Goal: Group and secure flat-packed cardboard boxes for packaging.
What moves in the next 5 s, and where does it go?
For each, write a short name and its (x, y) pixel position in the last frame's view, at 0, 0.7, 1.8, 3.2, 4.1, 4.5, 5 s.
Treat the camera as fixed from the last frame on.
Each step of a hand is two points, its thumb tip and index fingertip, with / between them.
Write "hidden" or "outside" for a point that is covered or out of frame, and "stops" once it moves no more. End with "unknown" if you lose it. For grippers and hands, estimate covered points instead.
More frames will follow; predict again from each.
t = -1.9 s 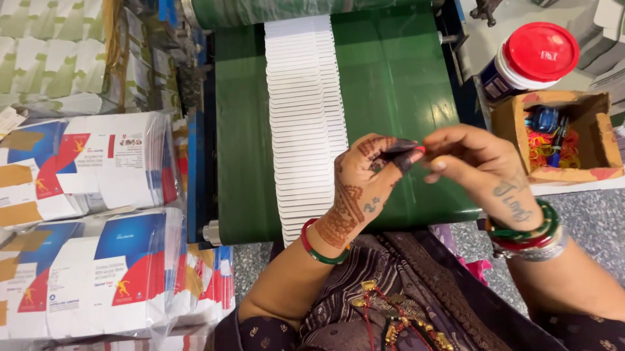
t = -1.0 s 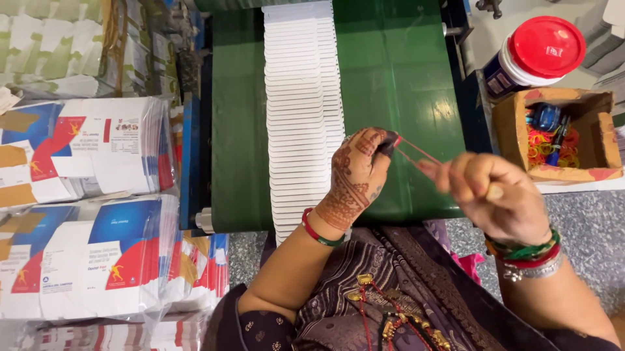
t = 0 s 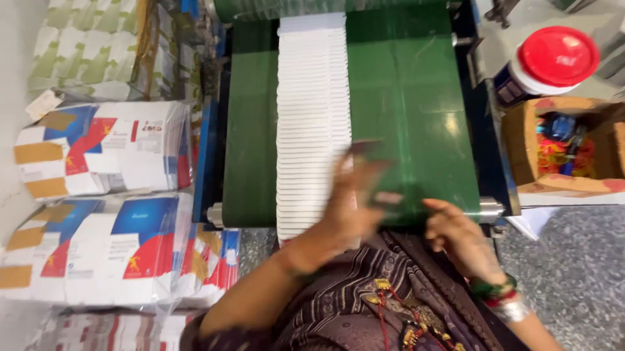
stack of white and green flat cartons: (312, 127) (316, 165) (361, 167) (404, 132) (337, 109) (336, 115) (334, 116)
left hand: (397, 221)/(386, 166) (284, 148)/(288, 142) (335, 140)/(332, 133) (359, 175)/(334, 108) (343, 139)/(345, 68) (345, 139)/(344, 72) (352, 133)/(350, 59)
right hand: (441, 216)/(434, 198) (341, 148)/(339, 146) (386, 107)/(367, 118) (391, 198)/(389, 171) (425, 97)/(437, 16) (374, 98)/(378, 54) (360, 136)/(365, 76)

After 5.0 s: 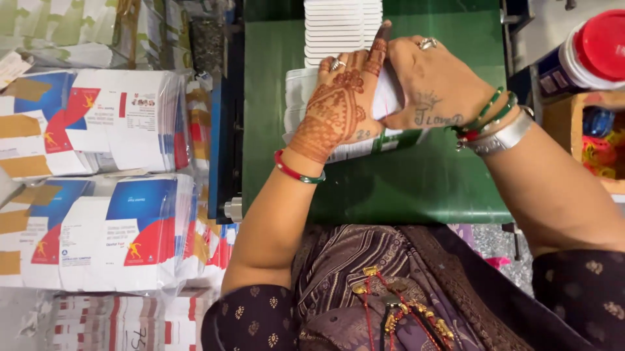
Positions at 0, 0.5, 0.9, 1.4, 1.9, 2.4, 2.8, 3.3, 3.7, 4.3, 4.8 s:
stack of white and green flat cartons: (361, 109) (351, 121) (348, 128) (348, 137) (375, 136) (398, 129) (390, 141) (358, 143) (395, 178) outside hidden
red rubber band: hidden (382, 76) (291, 85) hidden hidden hidden hidden hidden hidden hidden hidden
left hand: (373, 125)/(377, 40) (316, 159)/(314, 151) (286, 132)/(277, 84) (292, 169)/(298, 139) (372, 168)/(371, 101) (372, 165)/(373, 102) (353, 194)/(314, 110) (326, 186)/(319, 166) (366, 163)/(328, 99) (278, 151)/(256, 132) (288, 164)/(270, 146)
right hand: (385, 130)/(394, 61) (373, 143)/(360, 76) (373, 153)/(358, 88) (378, 167)/(362, 96) (419, 169)/(390, 92) (465, 109)/(445, 60) (499, 131)/(503, 46) (417, 175)/(433, 95) (449, 198)/(428, 159) outside (566, 110)/(567, 107)

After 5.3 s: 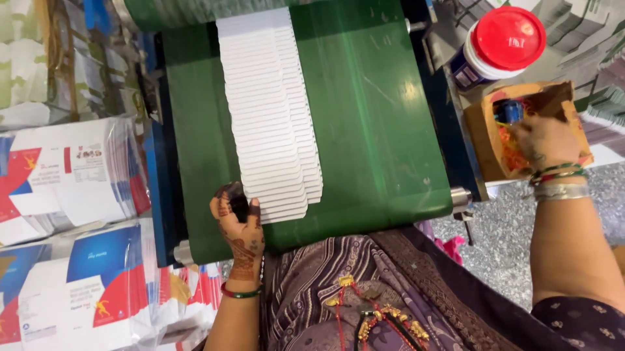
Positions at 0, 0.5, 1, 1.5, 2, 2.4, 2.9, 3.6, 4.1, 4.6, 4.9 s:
stack of white and green flat cartons: (269, 117) (269, 117) (269, 117) (269, 117) (287, 161) (287, 101) (286, 107) (293, 118) (290, 119) (284, 122) (294, 103)
red rubber band: hidden (523, 98) (368, 201) hidden hidden hidden hidden hidden hidden hidden hidden
left hand: (255, 199)/(234, 184) (266, 202)/(252, 189) (356, 207)/(349, 193) (315, 231)/(294, 209) (275, 221)/(272, 200) (272, 109)/(252, 100) (279, 126)/(257, 110) (281, 134)/(258, 119) (283, 138)/(259, 123) (258, 139)/(265, 122) (250, 69)/(266, 62)
right hand: (514, 128)/(518, 127) (530, 103)/(520, 101) (379, 209)/(373, 207) (355, 222)/(334, 189) (354, 192)/(347, 176) (331, 94)/(317, 95) (333, 106)/(336, 89) (336, 118)/(340, 99) (336, 120)/(339, 101) (341, 107)/(324, 101) (334, 51)/(301, 59)

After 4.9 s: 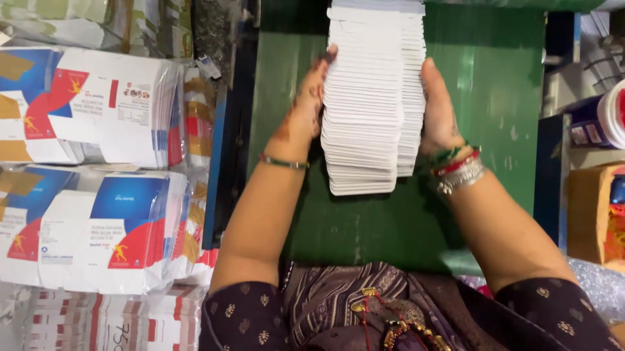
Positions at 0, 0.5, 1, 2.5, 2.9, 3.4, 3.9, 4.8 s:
stack of white and green flat cartons: (373, 102) (358, 113) (400, 155) (421, 157) (384, 139) (390, 145) (376, 142) (378, 137)
left hand: (331, 52)/(345, 49) (328, 56)/(331, 57) (371, 153)/(354, 121) (394, 187)/(449, 94) (377, 159)/(411, 76) (380, 169)/(415, 82) (377, 153)/(423, 74) (338, 160)/(329, 145)
right hand: (431, 60)/(388, 58) (398, 52)/(376, 56) (442, 119)/(412, 116) (387, 249)/(372, 208) (508, 207)/outside (562, 145)/(577, 86) (491, 130)/(497, 105) (393, 165)/(400, 93)

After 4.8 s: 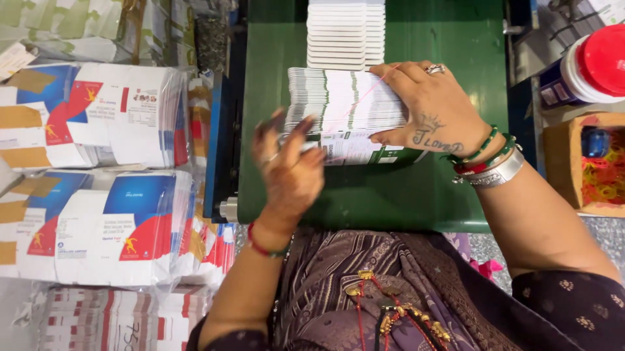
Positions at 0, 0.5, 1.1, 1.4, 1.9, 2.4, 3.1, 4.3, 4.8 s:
stack of white and green flat cartons: (356, 115) (347, 121) (352, 128) (352, 134) (353, 149) (369, 140) (353, 168) outside hidden
left hand: (322, 141)/(312, 127) (283, 117)/(279, 71) (296, 137)/(295, 103) (296, 155)/(302, 122) (351, 185)/(331, 107) (367, 175)/(363, 103) (314, 227)/(295, 177) (274, 198)/(267, 182) (288, 194)/(291, 189)
right hand: (376, 143)/(377, 70) (374, 149)/(371, 76) (382, 162)/(379, 87) (383, 170)/(378, 94) (390, 181)/(364, 110) (440, 150)/(424, 84) (427, 206)/(435, 104) outside (583, 175)/(590, 170)

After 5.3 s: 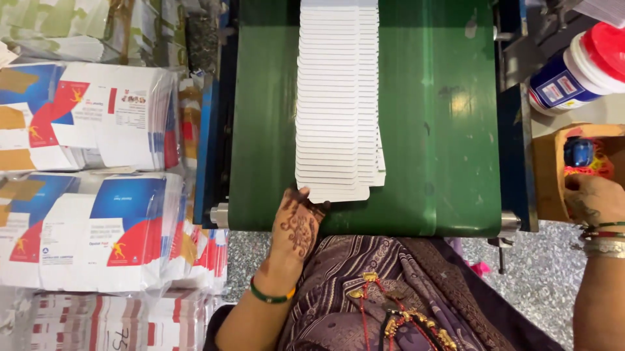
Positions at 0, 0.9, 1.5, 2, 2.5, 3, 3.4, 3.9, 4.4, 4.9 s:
stack of white and green flat cartons: (339, 102) (336, 82) (349, 95) (349, 95) (359, 103) (364, 85) (370, 103) (363, 112) (376, 140) (396, 156)
yellow-green rubber band: hidden (471, 131) (364, 191) (399, 155) hidden hidden hidden hidden hidden hidden
left hand: (303, 189)/(304, 185) (347, 163)/(319, 137) (297, 161)/(290, 152) (353, 178)/(325, 124) (328, 116)/(332, 121) (318, 39)/(337, 34) (336, 21)/(341, 33) (334, 62)/(330, 58) (351, 120)/(343, 102) (369, 169)/(356, 133)
right hand: (553, 189)/(563, 185) (486, 137)/(482, 130) (460, 221)/(462, 236) (413, 153)/(396, 129) (405, 102)/(379, 106) (408, 33)/(374, 42) (405, 21)/(394, 30) (392, 64)/(377, 70) (415, 112)/(403, 99) (417, 194)/(403, 160)

